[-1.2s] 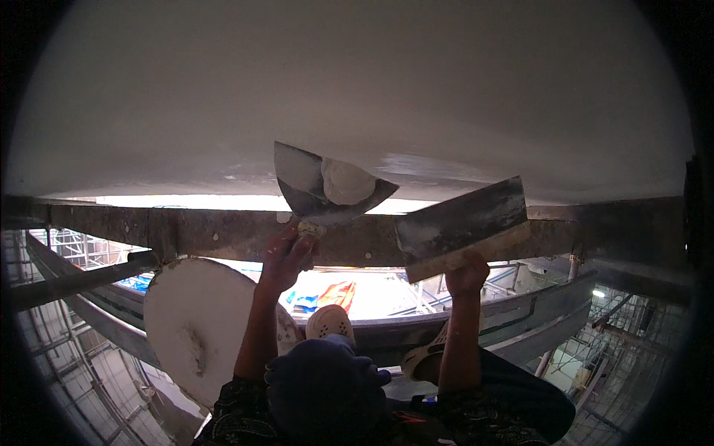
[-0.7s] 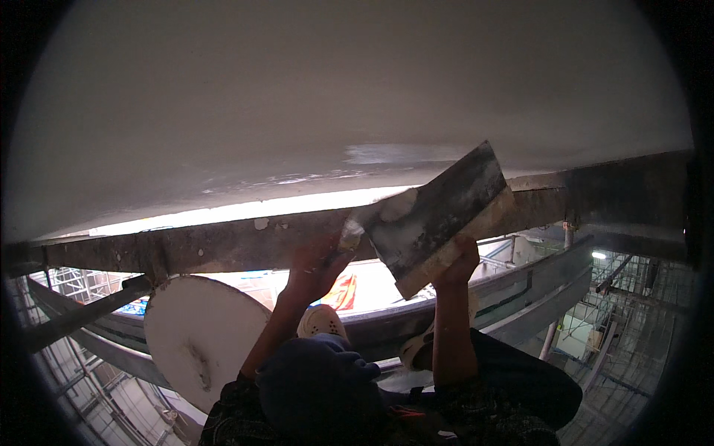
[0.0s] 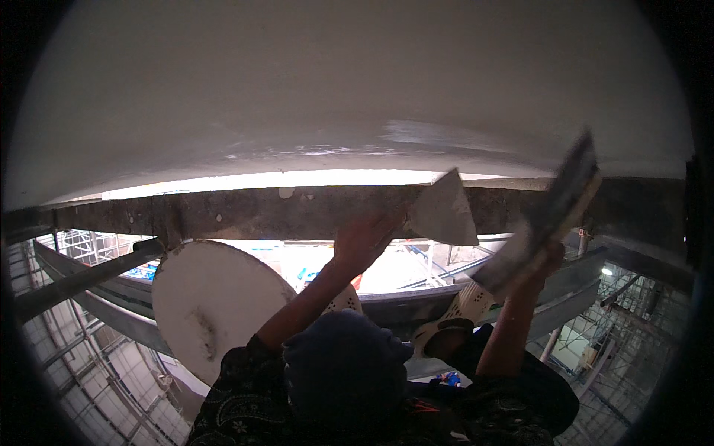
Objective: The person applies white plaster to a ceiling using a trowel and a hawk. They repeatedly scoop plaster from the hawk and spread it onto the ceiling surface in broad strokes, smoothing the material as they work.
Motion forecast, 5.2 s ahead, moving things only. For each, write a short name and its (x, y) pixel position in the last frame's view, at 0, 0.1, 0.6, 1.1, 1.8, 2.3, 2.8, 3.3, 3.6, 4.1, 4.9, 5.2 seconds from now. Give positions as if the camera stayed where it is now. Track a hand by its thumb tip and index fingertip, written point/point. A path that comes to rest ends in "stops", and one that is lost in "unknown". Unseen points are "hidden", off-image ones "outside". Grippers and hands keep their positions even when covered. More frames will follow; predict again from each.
triangular putty knife: (442, 214) (427, 219) (422, 205) (261, 205) (209, 286) (199, 275) (186, 317) (324, 222) (393, 209) (448, 197) (395, 199) (398, 198)
wide rectangular trowel with wooden grip: (547, 217) (588, 255) (676, 279) (580, 222) (584, 167) (558, 167) (451, 150) (384, 181) (508, 196) (466, 243) (603, 168) (608, 194)
left hand: (389, 236)/(401, 212) (386, 235)/(395, 216) (377, 230)/(377, 207) (263, 238)/(254, 227) (230, 310)/(217, 299) (218, 318)/(209, 308) (209, 348)/(209, 343) (322, 267)/(320, 261) (389, 256)/(388, 250) (423, 250)/(421, 247) (387, 228)/(385, 242) (387, 225)/(385, 241)
right hand: (561, 241)/(549, 218) (603, 242)/(597, 219) (663, 279)/(666, 268) (569, 226)/(573, 221) (575, 172)/(578, 172) (542, 169)/(548, 167) (426, 161)/(454, 152) (371, 207)/(372, 200) (497, 222)/(502, 203) (458, 258)/(456, 247) (590, 169)/(597, 167) (593, 196)/(600, 200)

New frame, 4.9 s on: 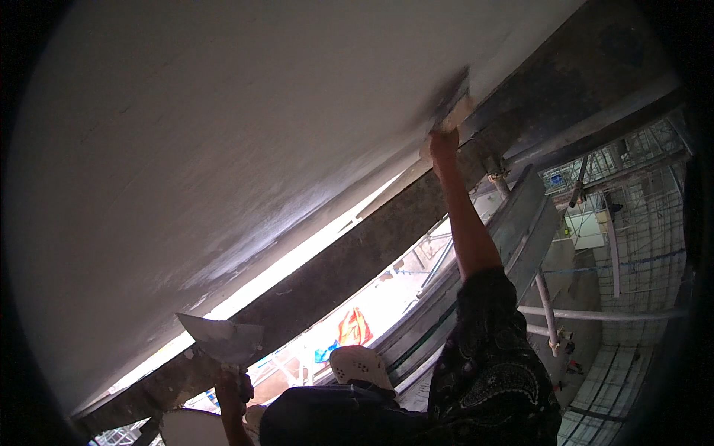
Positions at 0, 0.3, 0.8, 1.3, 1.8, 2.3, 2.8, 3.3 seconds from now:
triangular putty knife: (225, 340) (230, 336) (219, 372) (222, 374) (192, 396) (224, 356) (227, 322) hidden
wide rectangular trowel with wooden grip: (448, 114) (480, 130) (443, 127) (345, 202) (222, 295) (293, 284) (296, 318) (290, 276)
left hand: (228, 368)/(242, 374) (229, 365)/(244, 371) (226, 392)/(239, 398) (242, 399)/(241, 400) (211, 415)/(224, 412) (242, 388)/(245, 388) (252, 378)/(241, 368) unknown
right hand: (432, 130)/(443, 119) (463, 150)/(478, 142) (429, 141)/(439, 135) (333, 227)/(331, 223) (218, 322)/(219, 318) (310, 306)/(300, 300) (308, 335)/(306, 330) (322, 287)/(318, 281)

